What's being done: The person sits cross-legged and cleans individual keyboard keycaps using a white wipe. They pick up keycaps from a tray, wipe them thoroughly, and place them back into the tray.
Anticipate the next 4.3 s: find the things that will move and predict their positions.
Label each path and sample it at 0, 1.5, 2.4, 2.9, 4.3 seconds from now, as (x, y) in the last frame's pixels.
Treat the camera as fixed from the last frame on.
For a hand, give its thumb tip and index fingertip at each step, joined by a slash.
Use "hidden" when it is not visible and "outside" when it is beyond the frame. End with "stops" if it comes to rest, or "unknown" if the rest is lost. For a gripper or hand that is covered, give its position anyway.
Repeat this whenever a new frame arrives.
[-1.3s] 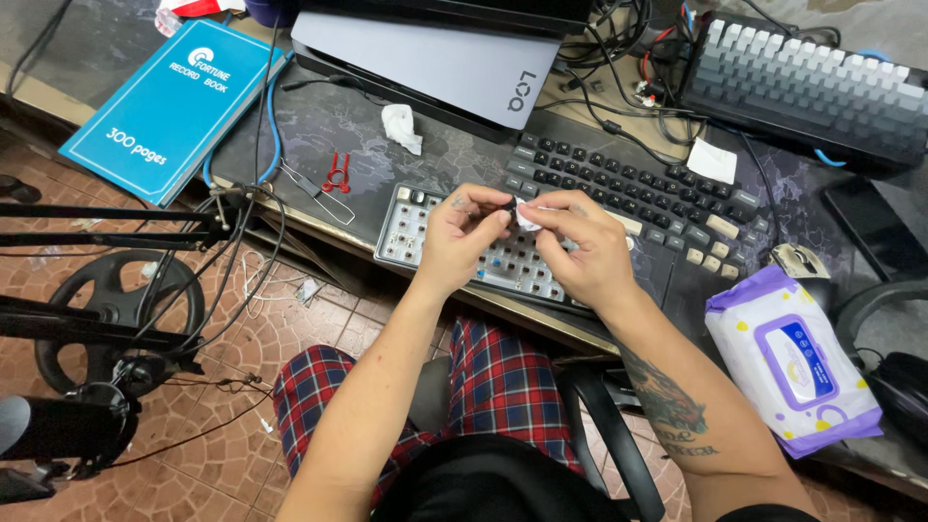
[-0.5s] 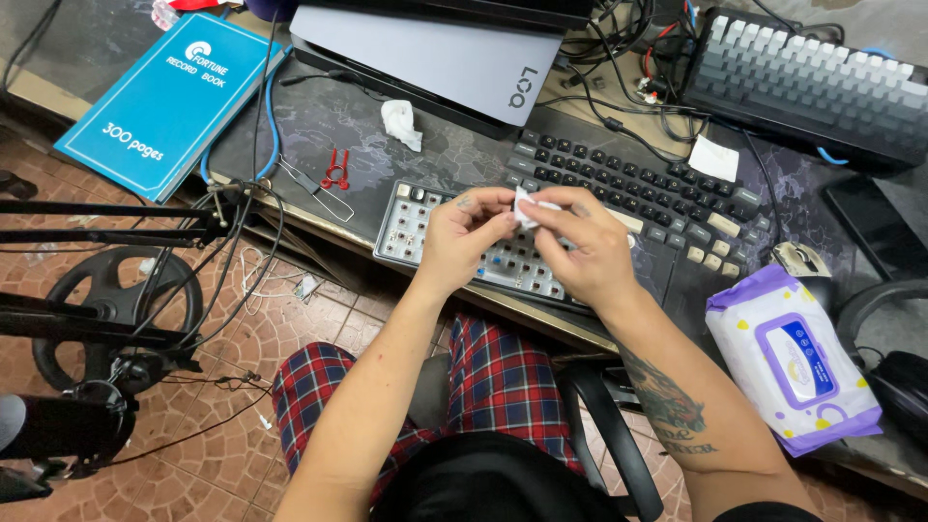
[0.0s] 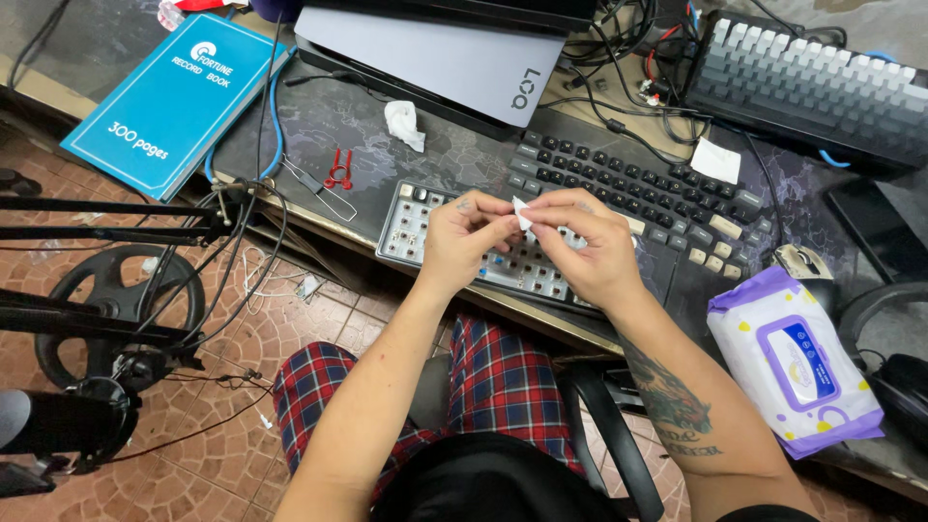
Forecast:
white wipe: (522, 213) (331, 317) outside outside outside
left hand: (511, 219)/(511, 211) (343, 328)/(336, 305) outside outside outside
right hand: (538, 227)/(527, 212) (361, 323)/(335, 314) outside outside outside

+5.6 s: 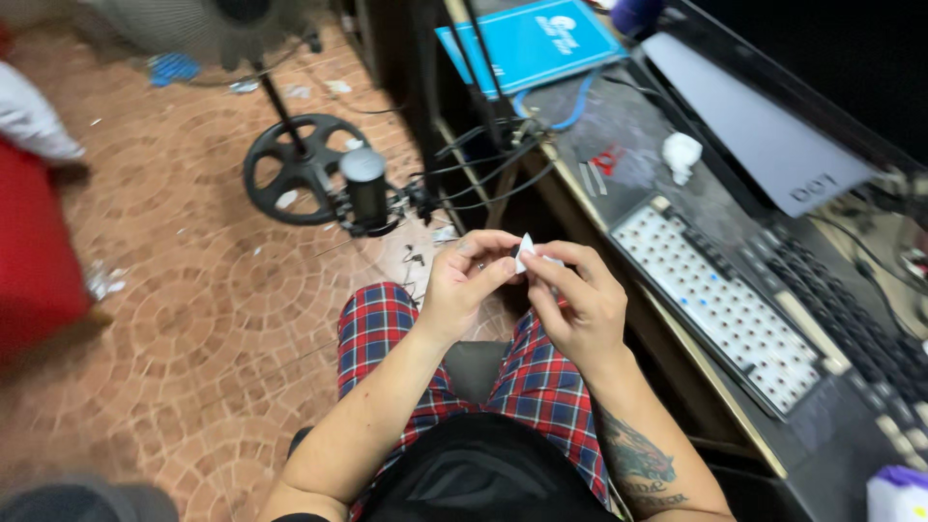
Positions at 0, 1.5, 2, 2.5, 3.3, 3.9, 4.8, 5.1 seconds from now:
white wipe: (525, 254) (578, 253) (623, 255) (779, 258) (818, 251) (812, 252) (845, 253) outside
dark keycap: hidden (566, 248) (617, 237) (737, 242) (745, 259) hidden hidden hidden
left hand: (509, 265)/(515, 243) (560, 261)/(556, 242) (612, 249)/(622, 228) (728, 251)/(748, 236) (738, 268)/(748, 260) (726, 278)/(760, 247) (797, 284)/(817, 254) (921, 301)/outside
right hand: (535, 278)/(528, 253) (580, 276)/(581, 255) (635, 272)/(632, 248) (788, 274)/(790, 255) (823, 265)/(830, 248) (814, 268)/(820, 251) (858, 267)/(863, 257) outside

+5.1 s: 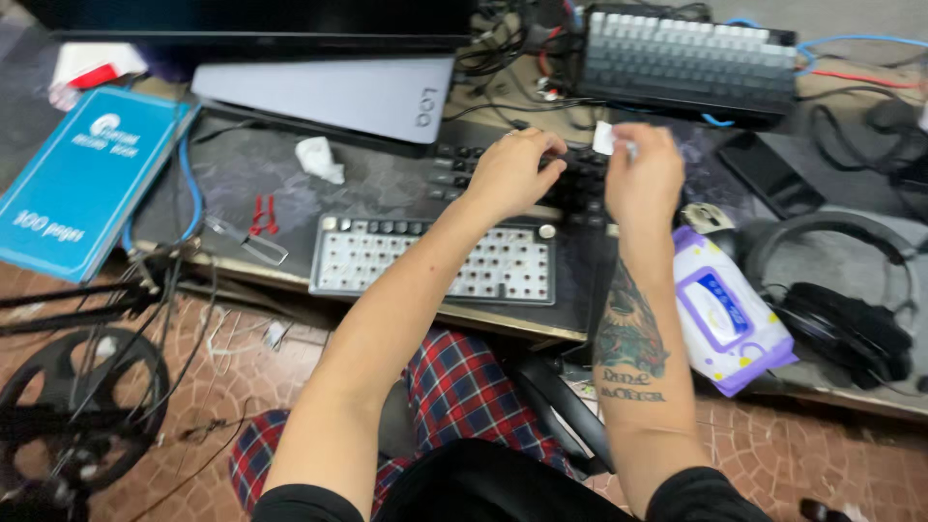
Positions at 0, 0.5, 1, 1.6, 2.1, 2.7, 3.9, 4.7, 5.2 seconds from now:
white wipe: (621, 142) (626, 143) (627, 144) (474, 209) (456, 221) (463, 217) (448, 210) stops
dark keycap: hidden hidden hidden (456, 202) hidden hidden hidden hidden (444, 225)
left hand: (560, 168)/(558, 153) (581, 158)/(584, 150) (582, 161)/(585, 141) (450, 208)/(450, 192) (450, 234)/(452, 217) (449, 234)/(458, 216) (437, 226)/(442, 205) (443, 234)/(445, 208) (447, 239)/(443, 215)
right hand: (621, 139)/(620, 130) (629, 151)/(628, 138) (626, 143)/(629, 125) (491, 211)/(477, 192) (471, 225)/(465, 214) (479, 229)/(477, 220) (467, 239)/(451, 224) (473, 229)/(458, 213) (475, 225)/(466, 206)

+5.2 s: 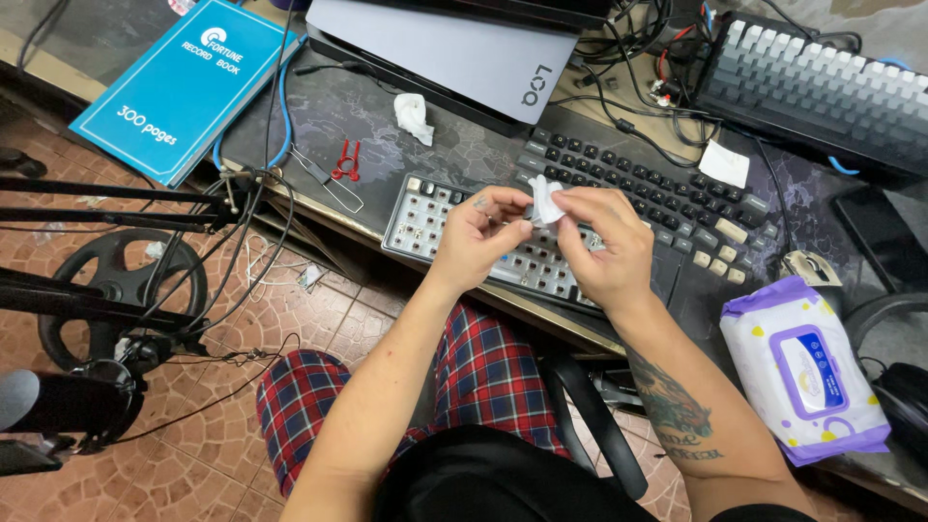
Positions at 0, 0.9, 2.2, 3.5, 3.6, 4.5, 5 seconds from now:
white wipe: (545, 202) (540, 204) (537, 210) (560, 205) (570, 201) (606, 182) (595, 186)
dark keycap: (528, 212) (527, 212) hidden (549, 212) (545, 204) (536, 217) (539, 216)
left hand: (528, 227)/(529, 201) (524, 226)/(524, 200) (524, 218)/(533, 206) (547, 225)/(547, 179) (542, 214)/(551, 177) (543, 227)/(544, 212) (542, 225)/(549, 210)
right hand: (564, 218)/(561, 197) (558, 225)/(548, 206) (547, 229)/(544, 212) (579, 207)/(576, 192) (592, 197)/(590, 184) (623, 179)/(619, 165) (614, 185)/(608, 171)

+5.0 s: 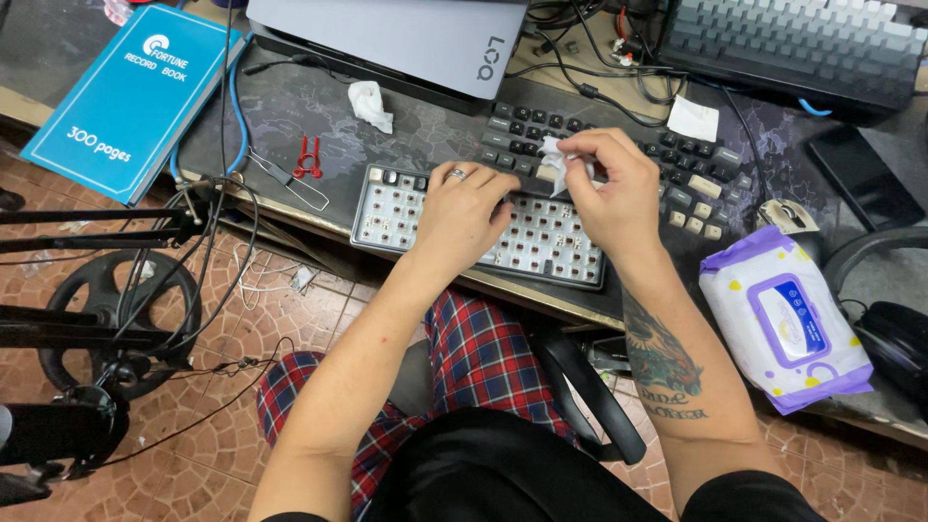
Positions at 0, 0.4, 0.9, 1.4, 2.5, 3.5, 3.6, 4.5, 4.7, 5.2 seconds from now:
white wipe: (554, 161) (530, 173) (528, 174) (542, 167) (726, 174) (497, 167) (489, 173) (483, 175) (489, 172) (501, 172)
left hand: (508, 207)/(513, 191) (513, 225)/(507, 207) (541, 251)/(507, 193) (540, 234)/(492, 152) (659, 138)/(663, 134) (487, 166)/(490, 153) (482, 178)/(486, 162) (479, 184)/(482, 170) (482, 185)/(487, 167) (489, 201)/(490, 162)
right hand: (574, 158)/(565, 144) (551, 178)/(540, 167) (549, 176)/(537, 164) (564, 169)/(553, 158) (725, 183)/(732, 160) (519, 178)/(516, 155) (503, 187)/(501, 167) (496, 194)/(491, 167) (497, 192)/(494, 162) (512, 188)/(504, 158)

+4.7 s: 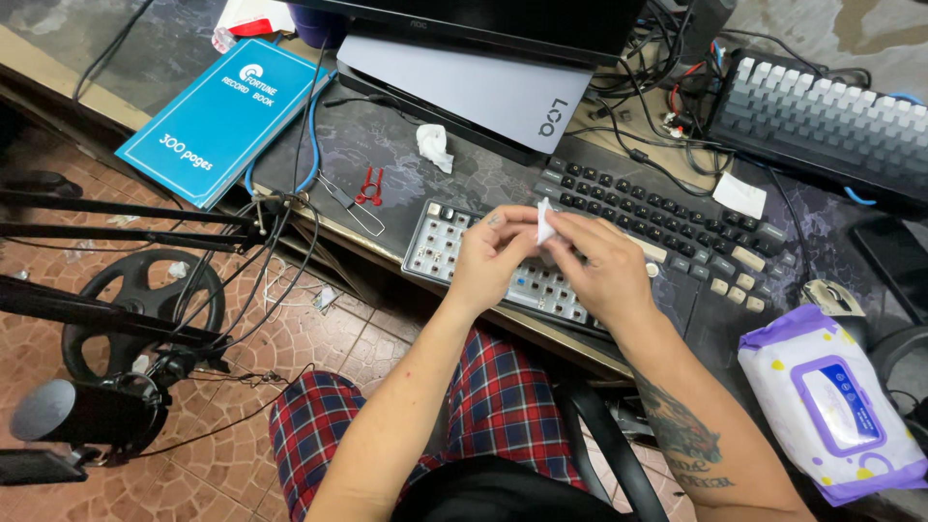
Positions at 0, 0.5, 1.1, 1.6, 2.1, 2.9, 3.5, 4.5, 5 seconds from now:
white wipe: (544, 223) (556, 225) (549, 239) (548, 240) (553, 219) (557, 229) (565, 221) (556, 221) (628, 189)
dark keycap: hidden (545, 248) hidden hidden (541, 233) (544, 228) (545, 224) (546, 230) (555, 238)
left hand: (533, 234)/(540, 218) (540, 251)/(544, 214) (539, 246)/(542, 209) (536, 247)/(540, 209) (538, 244)/(540, 208) (546, 245)/(550, 211) (541, 235)/(547, 208) (546, 239)/(542, 220) (564, 251)/(567, 234)
right hand: (549, 243)/(549, 215) (564, 241)/(560, 212) (562, 242)/(558, 217) (565, 240)/(554, 216) (572, 236)/(556, 210) (559, 234)/(559, 205) (572, 232)/(565, 211) (567, 240)/(566, 226) (628, 186)/(633, 180)

